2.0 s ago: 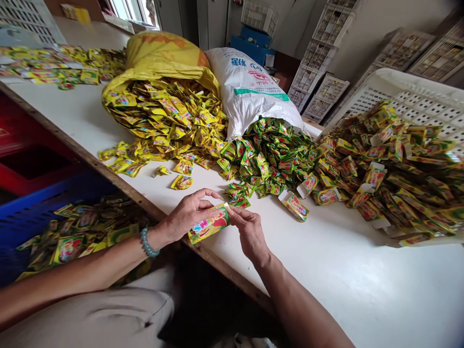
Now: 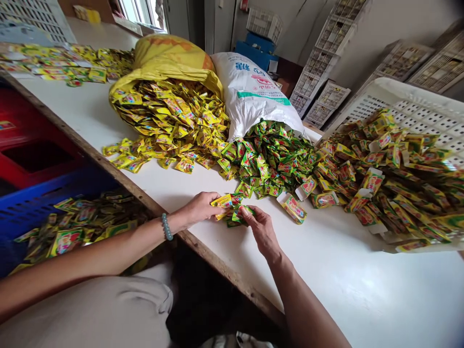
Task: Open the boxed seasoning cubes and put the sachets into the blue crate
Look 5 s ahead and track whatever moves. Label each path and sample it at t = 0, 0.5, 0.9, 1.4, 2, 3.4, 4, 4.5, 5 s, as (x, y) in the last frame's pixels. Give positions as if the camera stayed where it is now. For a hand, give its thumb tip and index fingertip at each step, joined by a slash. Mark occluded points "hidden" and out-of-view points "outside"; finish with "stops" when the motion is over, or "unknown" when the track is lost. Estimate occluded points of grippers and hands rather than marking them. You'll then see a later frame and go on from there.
yellow-green seasoning box: (292, 208) (292, 208) (292, 208) (270, 215) (220, 225) (216, 226) (218, 223) stops
bunch of yellow and green sachets: (231, 206) (236, 217) (242, 215) (277, 218) (254, 207) hidden hidden hidden hidden
left hand: (228, 212)/(226, 208) (240, 221)/(242, 218) (239, 225)/(232, 212) (240, 220)/(235, 218) (232, 221)/(227, 216) (235, 220)/(237, 214) (233, 213)/(230, 203) stops
right hand: (241, 210)/(239, 211) (237, 211)/(243, 214) (245, 212)/(246, 216) (270, 209)/(271, 215) (252, 204)/(251, 206) (231, 217)/(228, 213) (235, 214)/(231, 219) (238, 213)/(233, 210) (237, 217)/(236, 218)

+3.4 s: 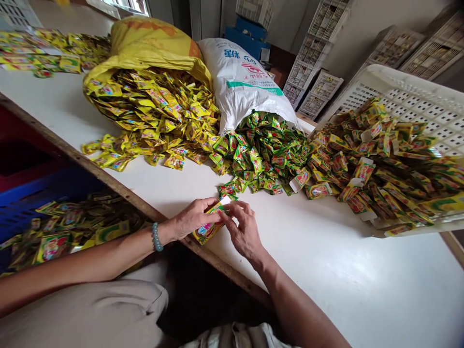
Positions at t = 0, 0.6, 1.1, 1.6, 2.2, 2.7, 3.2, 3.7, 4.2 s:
yellow-green seasoning box: (209, 223) (211, 220) (214, 216) (213, 219) (199, 213) (108, 235) hidden hidden hidden
bunch of yellow and green sachets: hidden hidden hidden hidden hidden hidden (205, 178) (210, 199) (212, 199)
left hand: (228, 216)/(230, 210) (225, 209)/(222, 199) (224, 205)/(224, 199) (224, 206)/(226, 200) (211, 198)/(213, 192) (144, 222)/(151, 218) (174, 178)/(178, 174) (207, 195)/(200, 198) (213, 197)/(209, 195)
right hand: (223, 213)/(221, 209) (228, 210)/(224, 215) (230, 208)/(225, 206) (230, 212)/(229, 214) (214, 210)/(212, 197) (193, 185)/(191, 189) (211, 187)/(202, 182) (208, 204)/(214, 198) (214, 199)/(219, 191)

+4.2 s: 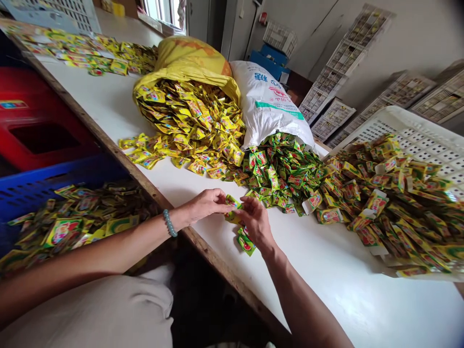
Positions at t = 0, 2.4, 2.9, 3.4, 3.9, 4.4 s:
yellow-green seasoning box: hidden hidden hidden (321, 219) (297, 232) (280, 237)
yellow-green seasoning box: hidden hidden hidden hidden (314, 215) (289, 213)
yellow-green seasoning box: hidden hidden hidden (323, 245) (323, 250) (324, 257)
bunch of yellow and green sachets: (233, 210) (256, 220) (259, 222) (262, 223) stops
left hand: (236, 208)/(230, 205) (264, 222)/(258, 216) unknown
right hand: (235, 210)/(239, 202) (278, 213)/(270, 211) (360, 207)/(367, 210) (325, 224)/(325, 216) (307, 233)/(300, 228) (296, 224)/(286, 221)

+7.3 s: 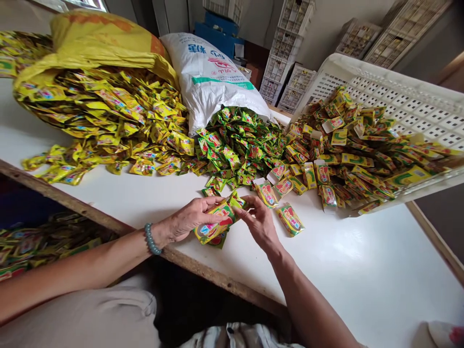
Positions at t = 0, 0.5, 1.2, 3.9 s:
yellow-green seasoning box: (214, 223) (207, 224) (209, 221) (202, 230)
bunch of yellow and green sachets: (235, 203) (226, 207) (219, 204) hidden
left hand: (228, 219)/(234, 204) (224, 219)/(229, 205) (225, 215)/(229, 203) (221, 209)/(220, 206)
right hand: (233, 208)/(236, 201) (230, 209)/(233, 210) (226, 210)/(227, 206) (218, 217)/(211, 214)

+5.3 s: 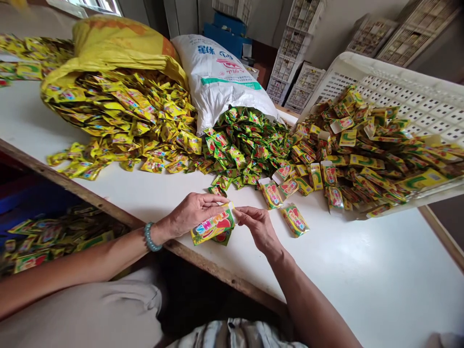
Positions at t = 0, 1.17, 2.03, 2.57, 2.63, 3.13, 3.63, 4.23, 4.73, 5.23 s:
yellow-green seasoning box: (212, 225) (69, 259) hidden hidden hidden hidden hidden hidden hidden hidden
yellow-green seasoning box: (272, 194) (272, 194) (272, 194) (272, 194) (272, 194) (270, 190) (245, 202) (223, 201) (208, 216) (209, 222)
bunch of yellow and green sachets: hidden hidden (238, 211) (220, 213) (222, 212) (274, 198) (254, 211) (225, 218) (240, 207) (232, 207)
green sachet: (223, 236) (223, 236) (223, 236) (223, 236) (223, 236) (220, 233) (220, 206) hidden hidden hidden
left hand: (228, 211)/(230, 204) (125, 231)/(133, 228) (195, 178)/(198, 177) (227, 215)/(224, 213) (227, 215)/(225, 211) (227, 228)/(224, 220) (226, 213)/(223, 213) (223, 204)/(219, 201) (220, 206)/(219, 206) (226, 217)/(226, 210)
right hand: (234, 211)/(228, 214) (215, 190)/(218, 193) (231, 209)/(236, 207) (222, 210)/(231, 205) (225, 207)/(228, 204) (266, 194)/(264, 192) (247, 205)/(246, 209) (217, 222)/(217, 217) (240, 205)/(241, 207) (231, 205)/(234, 210)

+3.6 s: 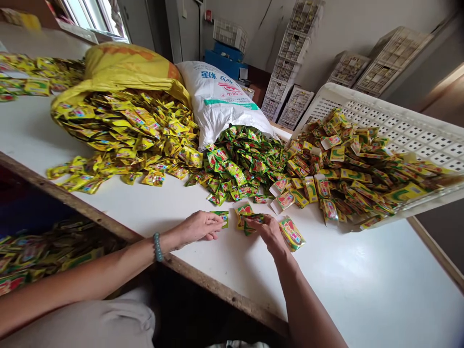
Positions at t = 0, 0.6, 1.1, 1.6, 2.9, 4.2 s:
yellow-green seasoning box: (245, 215) (224, 214) (209, 230) (210, 236) (209, 228) (209, 233)
bunch of yellow and green sachets: (254, 224) (227, 231) (241, 220) (233, 220) hidden hidden
left hand: (228, 226)/(224, 226) (225, 218)/(220, 215) (222, 219)/(220, 219) (228, 230)/(227, 223) (226, 215)/(223, 203) (225, 222)/(224, 211)
right hand: (247, 218)/(246, 222) (219, 236)/(218, 231) (241, 218)/(242, 220) (232, 218)/(235, 223) (226, 219)/(224, 213) (228, 224)/(225, 224)

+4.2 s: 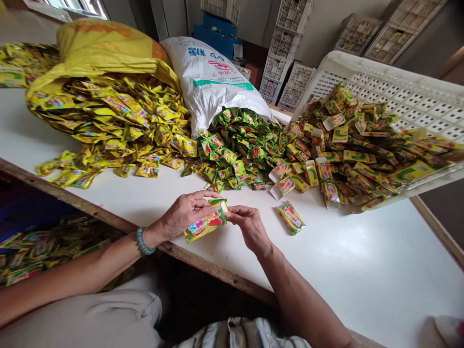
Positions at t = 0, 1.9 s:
left hand: (221, 210)/(221, 199) (192, 219)/(198, 209)
right hand: (224, 212)/(222, 212) (243, 203)/(245, 190)

